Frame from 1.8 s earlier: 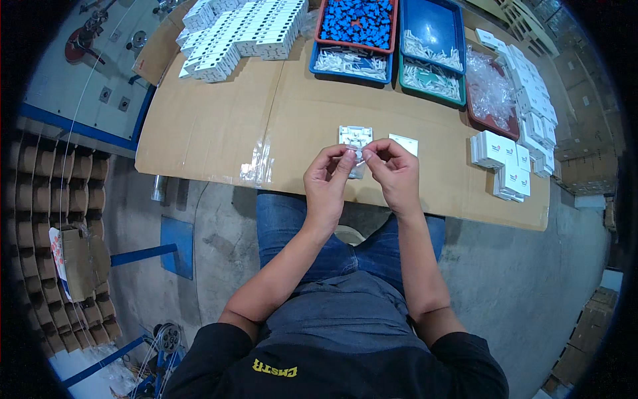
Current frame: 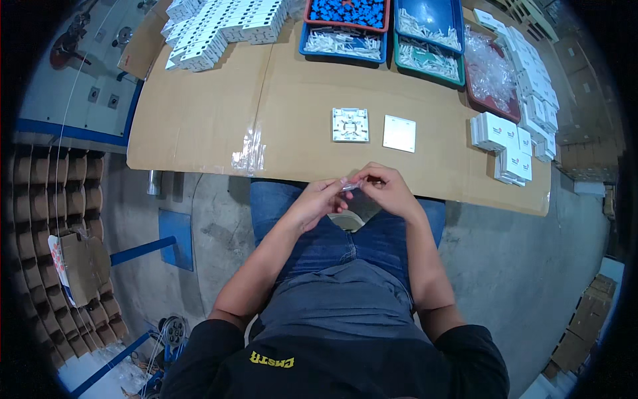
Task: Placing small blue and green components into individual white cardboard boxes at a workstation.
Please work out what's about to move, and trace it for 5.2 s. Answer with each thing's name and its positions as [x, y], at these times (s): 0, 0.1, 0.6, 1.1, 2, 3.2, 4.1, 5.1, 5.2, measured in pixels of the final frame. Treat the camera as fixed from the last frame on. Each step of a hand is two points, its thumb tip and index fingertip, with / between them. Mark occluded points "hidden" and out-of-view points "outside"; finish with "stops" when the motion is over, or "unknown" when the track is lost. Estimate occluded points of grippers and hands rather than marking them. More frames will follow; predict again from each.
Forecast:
small clear plastic bag of hardware: [349, 188] [346, 176] [350, 128] [350, 129] [356, 124] [356, 121] [356, 124] [355, 129] [353, 129]
left hand: [345, 181]/[354, 184] [344, 172]/[350, 167] [344, 130]/[344, 120] [341, 130]/[342, 122] [346, 129]/[348, 123] [344, 124]/[345, 122] [346, 126]/[344, 123] [347, 134]/[344, 128] [346, 134]/[343, 128]
right hand: [360, 183]/[354, 180] [358, 174]/[355, 170] [359, 131]/[358, 125] [358, 133]/[359, 129] [363, 128]/[364, 123] [366, 122]/[363, 119] [372, 123]/[369, 124] [367, 132]/[362, 129] [366, 132]/[361, 129]

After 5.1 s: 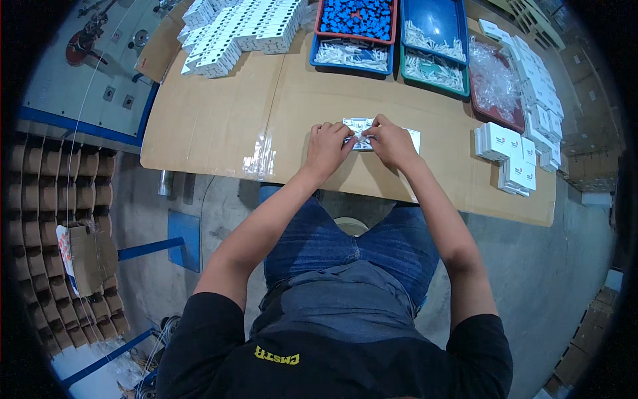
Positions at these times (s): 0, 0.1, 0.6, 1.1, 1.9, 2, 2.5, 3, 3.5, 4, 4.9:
small blue connector: hidden hidden hidden hidden hidden hidden hidden hidden hidden outside [442, 20]
left hand: [353, 141]/[350, 136] [352, 141]/[349, 136] [351, 142]/[349, 136] [349, 142]/[351, 137] [347, 147]/[344, 121] [350, 151]/[345, 120] [353, 152]/[342, 113] stops
right hand: [372, 140]/[368, 137] [371, 140]/[367, 137] [371, 144]/[375, 141] [370, 144]/[372, 141] [369, 149]/[373, 143] [369, 147]/[373, 141] [382, 130]/[379, 127] [378, 21]/[376, 17] outside outside [449, 30]/[446, 13]

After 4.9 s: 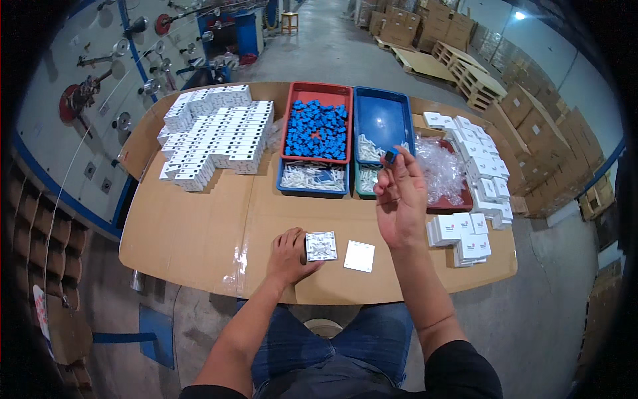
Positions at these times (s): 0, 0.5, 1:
small blue connector: [390, 157] [373, 187] [354, 206]
right hand: [395, 166]/[393, 149] [377, 194]/[357, 179] [350, 211]/[340, 203]

